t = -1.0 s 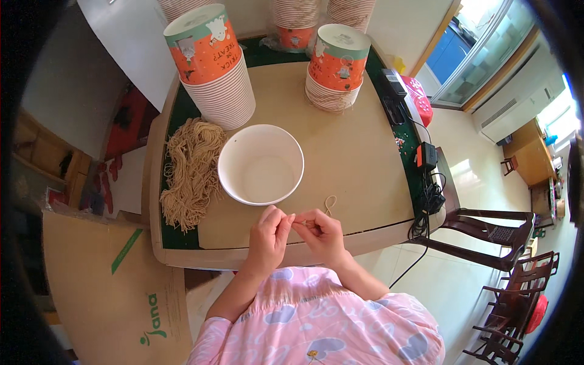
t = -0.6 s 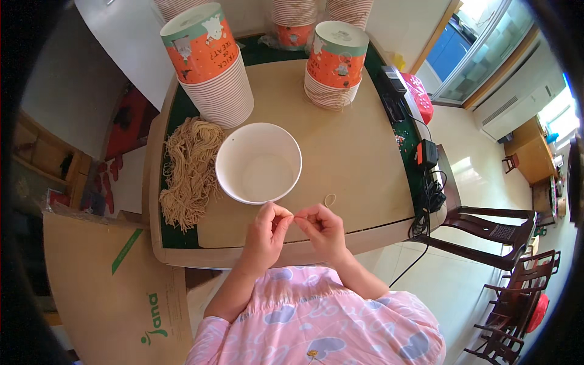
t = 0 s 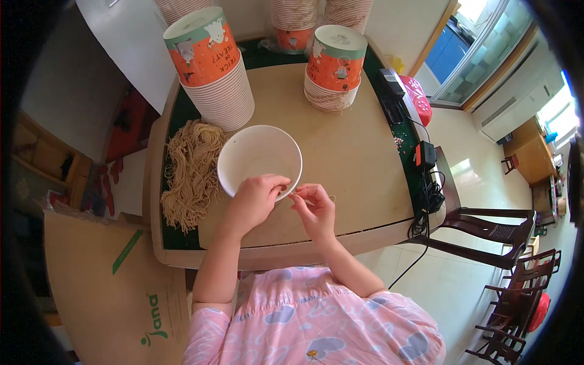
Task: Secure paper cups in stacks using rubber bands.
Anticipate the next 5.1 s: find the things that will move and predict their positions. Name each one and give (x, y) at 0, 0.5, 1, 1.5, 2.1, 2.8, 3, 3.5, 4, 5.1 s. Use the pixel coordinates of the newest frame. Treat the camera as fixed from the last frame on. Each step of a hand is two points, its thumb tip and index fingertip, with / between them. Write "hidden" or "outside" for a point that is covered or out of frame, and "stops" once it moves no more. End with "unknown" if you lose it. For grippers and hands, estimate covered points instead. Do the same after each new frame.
white-lined paper bucket: (260, 164) (261, 165) (253, 175) (254, 180) (256, 179) (253, 183) (249, 184) stops
piece of beige twine: (299, 194) (299, 193) (296, 189) (287, 188) (282, 215) (279, 217) (282, 214) (285, 214) (283, 214) (280, 212)
left hand: (281, 186)/(287, 181) (287, 189)/(292, 187) (282, 188)/(281, 188) (281, 178)/(281, 163) (286, 179)/(292, 189) (289, 182)/(290, 186) (289, 191)/(289, 191) (285, 201)/(283, 199) (282, 197)/(281, 193) (271, 191)/(269, 190)
right hand: (296, 197)/(297, 194) (296, 194)/(297, 191) (300, 192)/(300, 175) (294, 188)/(292, 168) (290, 188)/(291, 183) (293, 189)/(295, 186) (296, 186)/(296, 185) (295, 190)/(292, 191) (293, 194)/(291, 192) (285, 195)/(284, 189)

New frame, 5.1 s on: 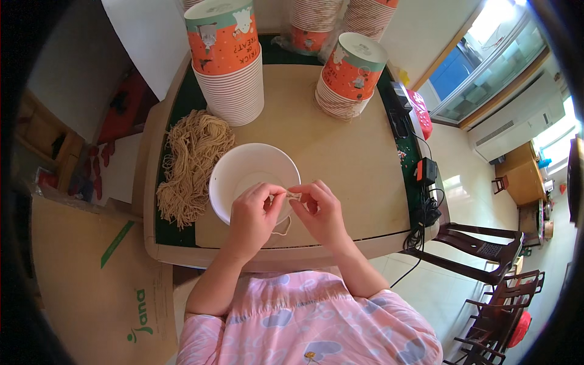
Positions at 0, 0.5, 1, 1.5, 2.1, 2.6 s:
piece of beige twine: (288, 217) (283, 201) (285, 207) (283, 217) (285, 196) (292, 201)

